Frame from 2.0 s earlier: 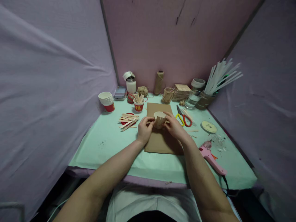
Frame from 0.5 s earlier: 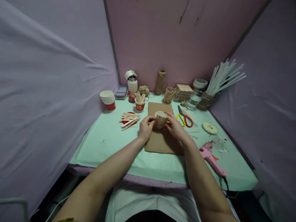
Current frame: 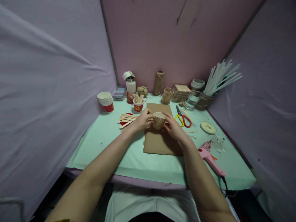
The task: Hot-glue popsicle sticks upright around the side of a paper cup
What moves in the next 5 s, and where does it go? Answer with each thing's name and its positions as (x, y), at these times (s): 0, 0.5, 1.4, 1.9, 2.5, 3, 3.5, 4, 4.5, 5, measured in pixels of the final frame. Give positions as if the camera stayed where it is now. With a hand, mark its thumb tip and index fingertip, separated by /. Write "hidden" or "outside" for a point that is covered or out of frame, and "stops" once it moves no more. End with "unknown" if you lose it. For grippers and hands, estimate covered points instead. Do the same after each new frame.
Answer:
left hand: (154, 121)/(156, 120) (155, 123)/(157, 121) (159, 130)/(160, 115) (156, 120)/(155, 111) (159, 124)/(155, 113) (161, 130)/(158, 117) (162, 129)/(157, 115) (162, 127)/(161, 117) (161, 131)/(159, 117) (160, 131)/(159, 117)
right hand: (163, 124)/(158, 119) (163, 124)/(159, 121) (161, 127)/(160, 119) (160, 127)/(163, 112) (160, 127)/(162, 114) (160, 127)/(162, 119) (161, 124)/(163, 116) (161, 123)/(162, 117) (166, 130)/(163, 123) (175, 133)/(173, 123)

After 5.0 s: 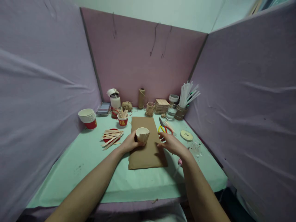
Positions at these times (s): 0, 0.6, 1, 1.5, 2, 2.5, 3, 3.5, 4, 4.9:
red and yellow scissors: (164, 128) (164, 128) (164, 128) (164, 128) (164, 128) (164, 128) (164, 128) (163, 128) (161, 126) (157, 123)
right hand: (158, 145)/(156, 135) (147, 147)/(146, 141) (149, 147)/(146, 141) (148, 118)/(147, 117) (175, 119)/(176, 119) (167, 133)/(172, 133) (166, 131)/(168, 130) (167, 130)/(169, 128) unknown

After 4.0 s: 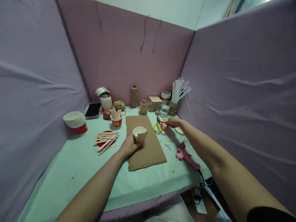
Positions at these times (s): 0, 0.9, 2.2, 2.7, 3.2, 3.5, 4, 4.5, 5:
red and yellow scissors: (157, 124) (153, 121) (138, 122) stops
wooden popsicle stick: hidden hidden (160, 121) (160, 117) (144, 145) (145, 149) (123, 137) (125, 141) (134, 147)
pink hot glue gun: (185, 156) (185, 156) (185, 156) (185, 156) (185, 156) (185, 156) (183, 154) (182, 153) (173, 160)
left hand: (143, 144)/(139, 130) (144, 144)/(138, 129) (146, 149)/(141, 130) (133, 132)/(132, 129) (147, 149)/(146, 148) (144, 146)/(142, 145) (123, 137)/(123, 136) (126, 142)/(127, 141) (135, 149)/(135, 147)

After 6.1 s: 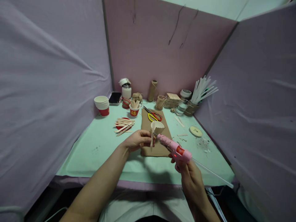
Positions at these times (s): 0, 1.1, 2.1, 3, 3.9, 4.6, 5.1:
wooden popsicle stick: (152, 136) (150, 133) (147, 128) (149, 127) (152, 129) stops
pink hot glue gun: (176, 150) (173, 151) (170, 153) (199, 147) (206, 153) (212, 159) (212, 159)
left hand: (154, 141)/(154, 140) (152, 137)/(152, 135) (149, 131)/(148, 129) (150, 129)/(150, 127) (151, 132)/(152, 131) stops
right hand: (179, 159)/(171, 157) (177, 158)/(170, 161) (175, 161)/(167, 160) (200, 151)/(198, 147) (195, 145)/(201, 139) (165, 132)/(159, 125) (164, 132)/(160, 130)

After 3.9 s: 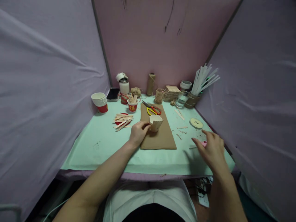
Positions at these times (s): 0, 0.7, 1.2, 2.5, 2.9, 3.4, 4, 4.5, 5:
pink hot glue gun: (204, 144) (210, 149) stops
left hand: (149, 126)/(150, 125) (149, 126)/(151, 125) (149, 126)/(150, 125) (149, 127)/(151, 127) (149, 127)/(151, 127) (149, 128)/(150, 129) (149, 125)/(152, 116) (150, 124)/(153, 126) (150, 127)/(154, 127)
right hand: (193, 137)/(200, 130) (163, 125)/(157, 119) (162, 125)/(158, 123) (162, 125)/(158, 123) (162, 126)/(158, 123) stops

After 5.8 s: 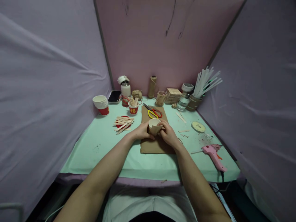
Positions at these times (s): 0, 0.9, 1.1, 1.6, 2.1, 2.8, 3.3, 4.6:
paper cup with popsicle sticks on its side: (154, 127) (152, 120) (153, 121) (159, 127) (158, 125) (156, 124) (156, 124) (151, 119)
right hand: (161, 130)/(157, 126) (158, 129)/(157, 122) (157, 130)/(158, 121) (155, 134)/(162, 119) (156, 134)/(166, 116) (161, 128)/(158, 126) (160, 129)/(158, 130) (160, 127)/(169, 116)

